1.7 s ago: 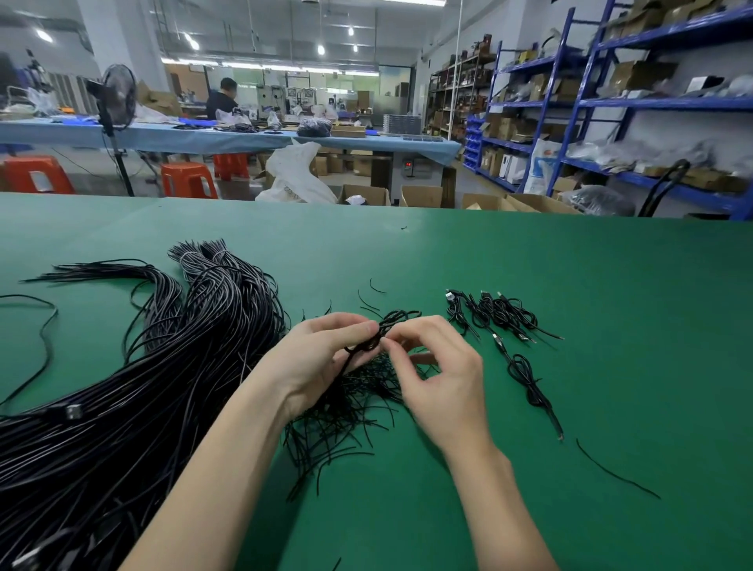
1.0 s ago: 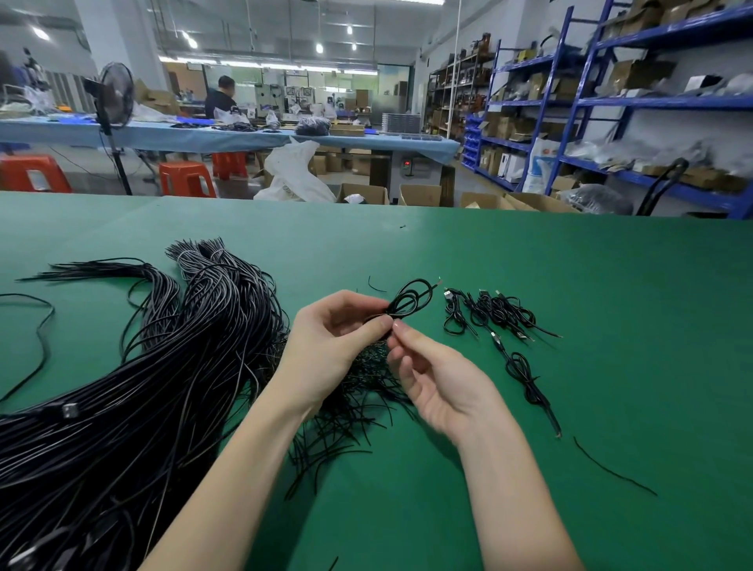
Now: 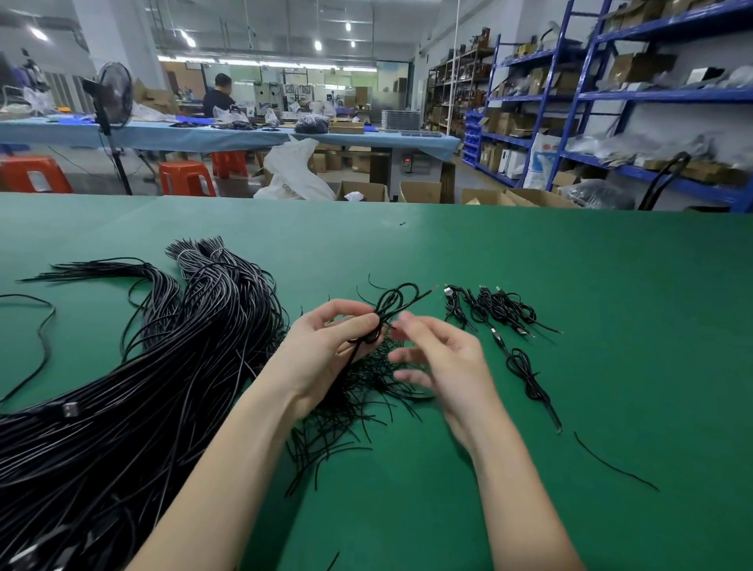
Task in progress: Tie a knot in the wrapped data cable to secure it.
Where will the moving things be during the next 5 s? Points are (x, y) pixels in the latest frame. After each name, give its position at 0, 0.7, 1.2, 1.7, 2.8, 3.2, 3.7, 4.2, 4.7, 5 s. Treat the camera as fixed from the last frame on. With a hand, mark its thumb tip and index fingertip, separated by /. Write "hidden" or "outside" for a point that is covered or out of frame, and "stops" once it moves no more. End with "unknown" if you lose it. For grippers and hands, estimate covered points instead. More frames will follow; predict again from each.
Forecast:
coiled black data cable: (384, 316) (395, 313) (376, 329) (383, 313) (396, 319) (401, 316) (389, 352) (400, 333) (394, 341) (396, 347)
left hand: (375, 323)/(373, 314) (392, 321)/(385, 311) (375, 332)/(370, 331) (380, 319)/(375, 315) (385, 331)/(391, 322) (382, 330)/(390, 320) (381, 347)/(394, 340) (368, 305)/(323, 290) (388, 331)/(398, 323) (388, 352)/(391, 353)
right hand: (395, 318)/(389, 332) (401, 324)/(392, 337) (384, 337)/(388, 344) (387, 322)/(379, 337) (406, 314)/(395, 333) (405, 319)/(402, 330) (387, 356)/(405, 326) (393, 334)/(392, 333) (396, 341)/(395, 331) (411, 341)/(414, 333)

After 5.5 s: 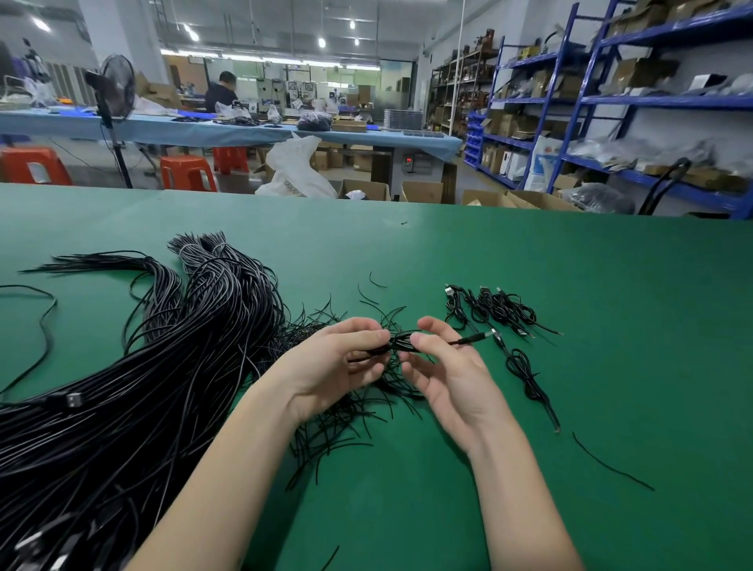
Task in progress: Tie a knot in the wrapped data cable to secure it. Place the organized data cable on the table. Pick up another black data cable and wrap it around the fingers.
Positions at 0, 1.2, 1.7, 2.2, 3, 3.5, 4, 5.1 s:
coiled black data cable: (398, 343) (460, 355) (539, 355) (560, 359) (564, 394) stops
left hand: (392, 340)/(386, 333) (394, 369)/(383, 354) (393, 369)/(384, 362) (392, 368)/(385, 363) (392, 368)/(385, 363) (390, 365)/(381, 360) (357, 321)/(354, 315) (291, 324)/(300, 330)
right hand: (405, 338)/(413, 322) (449, 337)/(454, 321) (524, 344)/(529, 325) (557, 353)/(560, 337) (508, 325)/(504, 313) (393, 353)/(389, 344) (388, 350)/(386, 347) (377, 351)/(372, 345)

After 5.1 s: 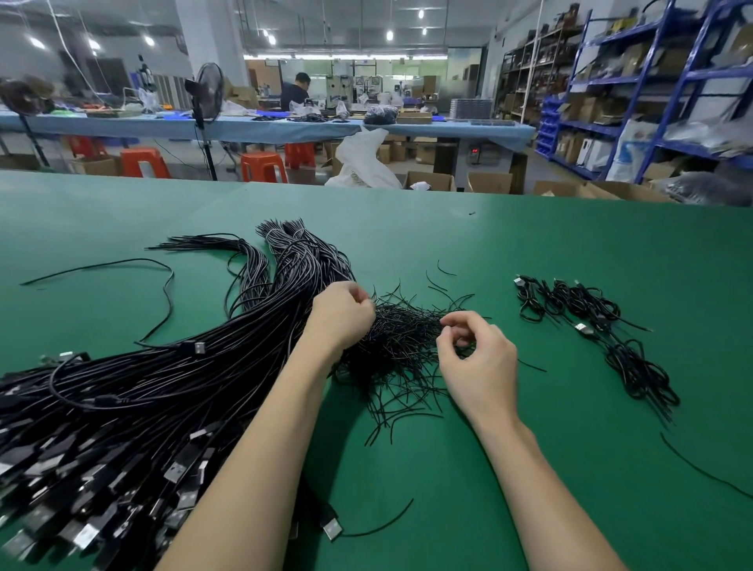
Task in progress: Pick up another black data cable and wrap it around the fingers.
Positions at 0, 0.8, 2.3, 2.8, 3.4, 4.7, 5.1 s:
black USB data cable: (359, 304) (477, 306) (452, 313) (405, 308) (377, 297) (387, 333) (430, 319)
left hand: (367, 300)/(375, 306) (472, 314)/(479, 316) (432, 302)/(430, 299) (407, 238)/(450, 258) (356, 235)/(400, 244) (449, 283)/(490, 356) (463, 344)/(468, 380)
right hand: (447, 331)/(443, 324) (475, 321)/(458, 310) (465, 333)/(465, 344) (418, 324)/(408, 331) (432, 349)/(427, 366) (448, 358)/(443, 366) (451, 299)/(480, 328)

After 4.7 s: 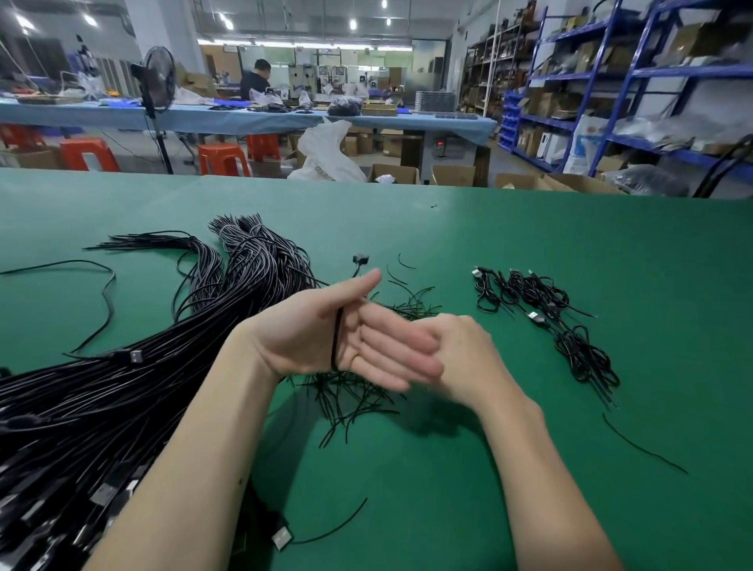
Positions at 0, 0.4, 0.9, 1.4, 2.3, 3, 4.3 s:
black USB data cable: (337, 332) (382, 315) (367, 288) (358, 310) (343, 343) (349, 309) (367, 324)
left hand: (394, 279)/(438, 350) (416, 339)/(424, 374) (392, 290)/(398, 262) (388, 338)/(414, 312) (396, 300)/(434, 324) (367, 246)/(421, 250) (391, 276)/(431, 279)
right hand: (400, 354)/(397, 361) (400, 295)/(431, 322) (403, 319)/(388, 318) (412, 309)/(395, 323) (408, 302)/(392, 311) (373, 337)/(377, 373) (374, 325)/(377, 359)

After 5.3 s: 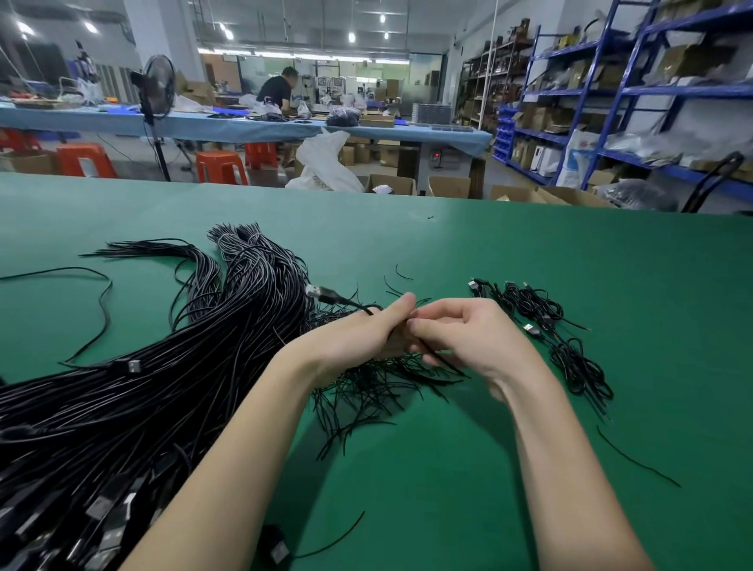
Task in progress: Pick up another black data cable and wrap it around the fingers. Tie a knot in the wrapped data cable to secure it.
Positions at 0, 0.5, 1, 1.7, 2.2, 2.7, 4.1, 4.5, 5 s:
black USB data cable: (374, 313) (378, 314) (396, 323) (393, 387) (390, 388) (390, 368) (425, 351) (430, 352) (425, 342)
left hand: (411, 298)/(435, 330) (406, 297)/(434, 322) (407, 331)/(423, 351) (451, 375)/(464, 393) (440, 384)/(459, 429) (443, 345)/(412, 382) (432, 359)/(429, 377) (445, 360)/(458, 382) (443, 330)/(427, 355)
right hand: (408, 328)/(404, 324) (394, 340)/(389, 336) (386, 328)/(391, 308) (421, 353)/(395, 321) (423, 392)/(400, 358) (422, 367)/(417, 354) (409, 348)/(413, 340) (420, 348)/(424, 343) (427, 312)/(411, 329)

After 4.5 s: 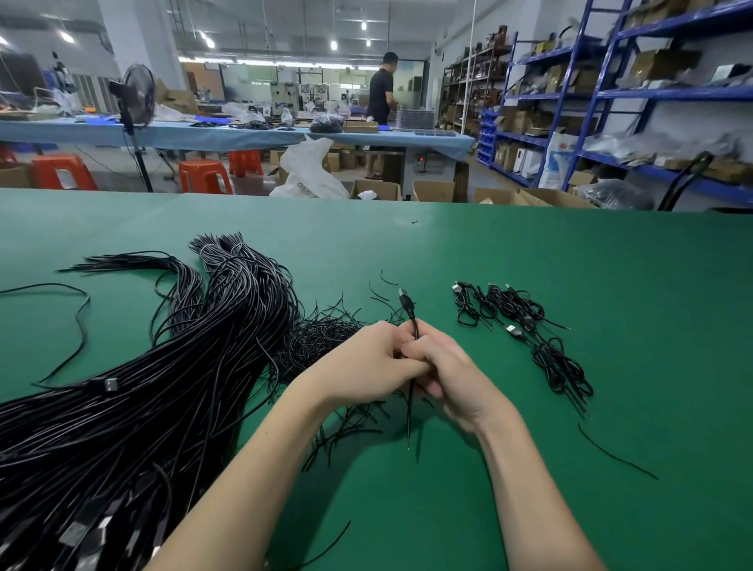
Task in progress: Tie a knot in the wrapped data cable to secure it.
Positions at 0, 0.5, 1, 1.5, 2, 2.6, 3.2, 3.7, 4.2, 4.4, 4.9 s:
black USB data cable: (413, 358) (408, 348) (406, 345) (406, 352) (403, 357) (398, 370) (417, 363) (408, 350) (411, 351) (410, 354) (406, 366)
left hand: (427, 365)/(441, 387) (425, 336)/(410, 362) (400, 315)/(393, 346) (411, 313)/(410, 344) (417, 320)/(432, 335) (432, 349)/(437, 371) (436, 369)/(413, 386) (428, 334)/(418, 362) (434, 344)/(437, 350) (424, 327)/(437, 349) (426, 348)/(422, 357)
right hand: (402, 355)/(407, 349) (409, 318)/(393, 336) (414, 339)/(406, 331) (416, 317)/(389, 329) (407, 321)/(387, 311) (412, 327)/(394, 344) (442, 302)/(433, 312) (403, 296)/(398, 358) (404, 310)/(381, 328) (407, 309)/(387, 331) (401, 307)/(371, 327)

